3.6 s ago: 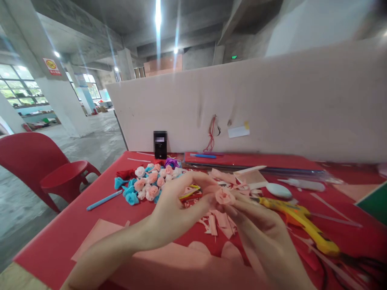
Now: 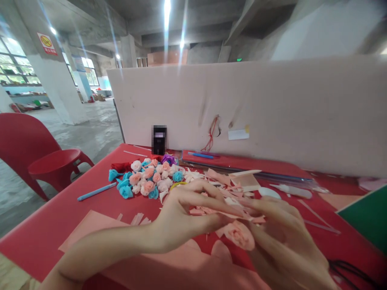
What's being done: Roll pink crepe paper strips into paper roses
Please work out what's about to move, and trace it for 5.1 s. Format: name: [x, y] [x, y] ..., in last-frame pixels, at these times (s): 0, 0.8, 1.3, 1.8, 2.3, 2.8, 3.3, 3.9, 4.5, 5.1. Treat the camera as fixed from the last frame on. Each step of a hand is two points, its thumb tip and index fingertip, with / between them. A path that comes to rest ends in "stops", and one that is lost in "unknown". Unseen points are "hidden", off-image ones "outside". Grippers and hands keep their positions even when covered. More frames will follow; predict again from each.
pink crepe paper rose on wire stem: [239, 235] [235, 221] [230, 211] [230, 210] [234, 194] [235, 195] [226, 199] [221, 205] [219, 207] [217, 210]
left hand: [230, 217]/[254, 213] [238, 219]/[248, 213] [237, 208]/[242, 219] [234, 207]/[239, 225] [227, 197]/[234, 202] [217, 193]/[225, 193] [220, 200]/[220, 210] [206, 200]/[208, 209] [221, 205]/[210, 203] [219, 208]/[217, 202]
right hand: [234, 214]/[234, 225] [231, 213]/[224, 221] [230, 203]/[235, 186] [235, 204]/[232, 208] [230, 197]/[229, 200] [229, 205]/[229, 213] [225, 210]/[235, 227] [220, 216]/[233, 234] [216, 219]/[228, 233] [218, 220]/[229, 238]

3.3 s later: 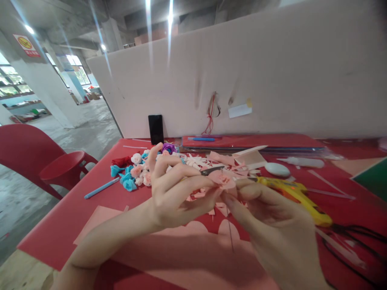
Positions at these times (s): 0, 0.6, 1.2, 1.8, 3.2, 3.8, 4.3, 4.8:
pink crepe paper rose on wire stem: [223, 180] [219, 188] [216, 190] [213, 194] [226, 183] [237, 179] [230, 181] [220, 183]
left hand: [217, 182]/[217, 192] [202, 184]/[203, 194] [217, 187]/[204, 187] [215, 191]/[211, 186] [224, 188]/[216, 192] [210, 179]/[221, 196] [211, 180]/[210, 168] [210, 180]/[208, 182]
right hand: [223, 192]/[235, 208] [218, 199]/[232, 216] [215, 202]/[228, 215] [216, 203]/[228, 221] [221, 191]/[229, 201] [228, 187]/[236, 195] [222, 187]/[225, 190] [220, 192]/[231, 197]

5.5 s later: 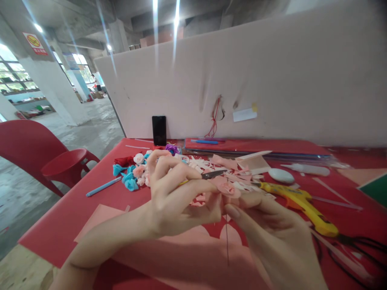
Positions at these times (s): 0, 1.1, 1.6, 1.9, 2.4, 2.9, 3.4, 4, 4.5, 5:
pink crepe paper rose on wire stem: [227, 188] [223, 193] [217, 198] [215, 198] [236, 187] [236, 191] [237, 198] [242, 185] [237, 193] [225, 190]
left hand: [210, 181]/[216, 190] [225, 190]/[212, 185] [230, 196]/[214, 190] [232, 201]/[217, 185] [239, 194]/[228, 194] [228, 189]/[232, 201] [231, 193]/[239, 201] [218, 184]/[233, 201] [236, 198]/[234, 196] [227, 195]/[222, 200]
right hand: [220, 204]/[232, 212] [218, 208]/[229, 213] [215, 209]/[224, 219] [218, 208]/[225, 221] [225, 197]/[233, 200] [227, 200]/[235, 207] [224, 199]/[223, 198] [229, 196]/[236, 195] [228, 201]/[230, 201] [224, 198]/[228, 194]

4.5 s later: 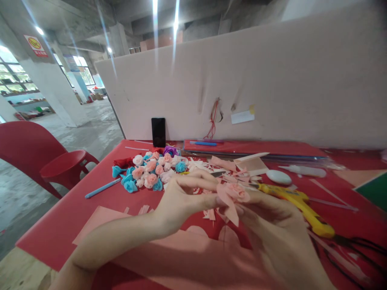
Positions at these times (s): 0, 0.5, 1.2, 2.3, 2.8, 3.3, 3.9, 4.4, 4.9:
pink crepe paper rose on wire stem: [233, 194] [222, 191] [227, 193] [223, 193] [233, 194] [231, 199] [228, 197] [226, 199] [245, 200]
left hand: [232, 198]/[231, 197] [224, 196]/[219, 201] [228, 198]/[223, 201] [219, 196]/[215, 210] [211, 186]/[218, 206] [218, 197]/[217, 195] [219, 194]/[219, 197] [211, 188]/[215, 190] [230, 200]/[218, 204]
right hand: [225, 201]/[227, 201] [222, 199]/[224, 195] [219, 201]/[218, 198] [218, 206]/[221, 202] [220, 199]/[216, 216] [210, 210]/[207, 213] [210, 212]/[212, 209] [213, 207]/[213, 214] unknown

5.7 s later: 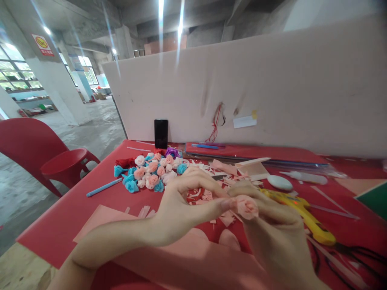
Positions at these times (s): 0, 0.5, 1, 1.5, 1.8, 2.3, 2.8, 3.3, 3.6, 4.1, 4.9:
pink crepe paper rose on wire stem: [246, 207] [249, 213] [249, 210] [246, 214] [239, 208] [234, 200] [230, 195] [222, 203] [218, 207] [215, 204] [212, 209]
left hand: [235, 202]/[230, 210] [233, 203]/[234, 210] [235, 208]/[247, 208] [242, 218]/[247, 206] [239, 214]/[240, 203] [236, 206]/[234, 199] [233, 204]/[232, 204] [235, 214]/[226, 208] [230, 217]/[223, 214] [232, 212]/[225, 211] [211, 214]/[223, 219]
right hand: [228, 202]/[226, 220] [239, 207]/[231, 208] [238, 204]/[232, 210] [240, 210]/[230, 215] [238, 207]/[227, 208] [231, 204]/[231, 212] [232, 203]/[234, 207] [236, 207]/[236, 219] [239, 211]/[236, 227] [225, 205]/[221, 215] [236, 212]/[232, 223]

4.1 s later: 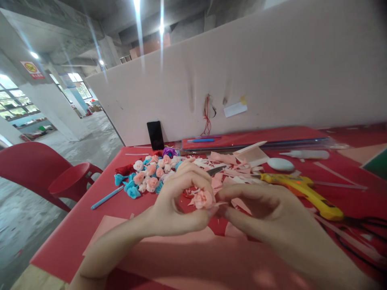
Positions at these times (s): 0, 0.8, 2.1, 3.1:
pink crepe paper rose on wire stem: [204, 199] [201, 205] [204, 212] [204, 195]
left hand: [220, 205]/[212, 206] [204, 209]/[211, 214] [208, 208]/[212, 220] [208, 202]/[207, 181]
right hand: [215, 199]/[211, 209] [224, 205]/[220, 216] [212, 212]/[214, 212] [210, 201]/[213, 205]

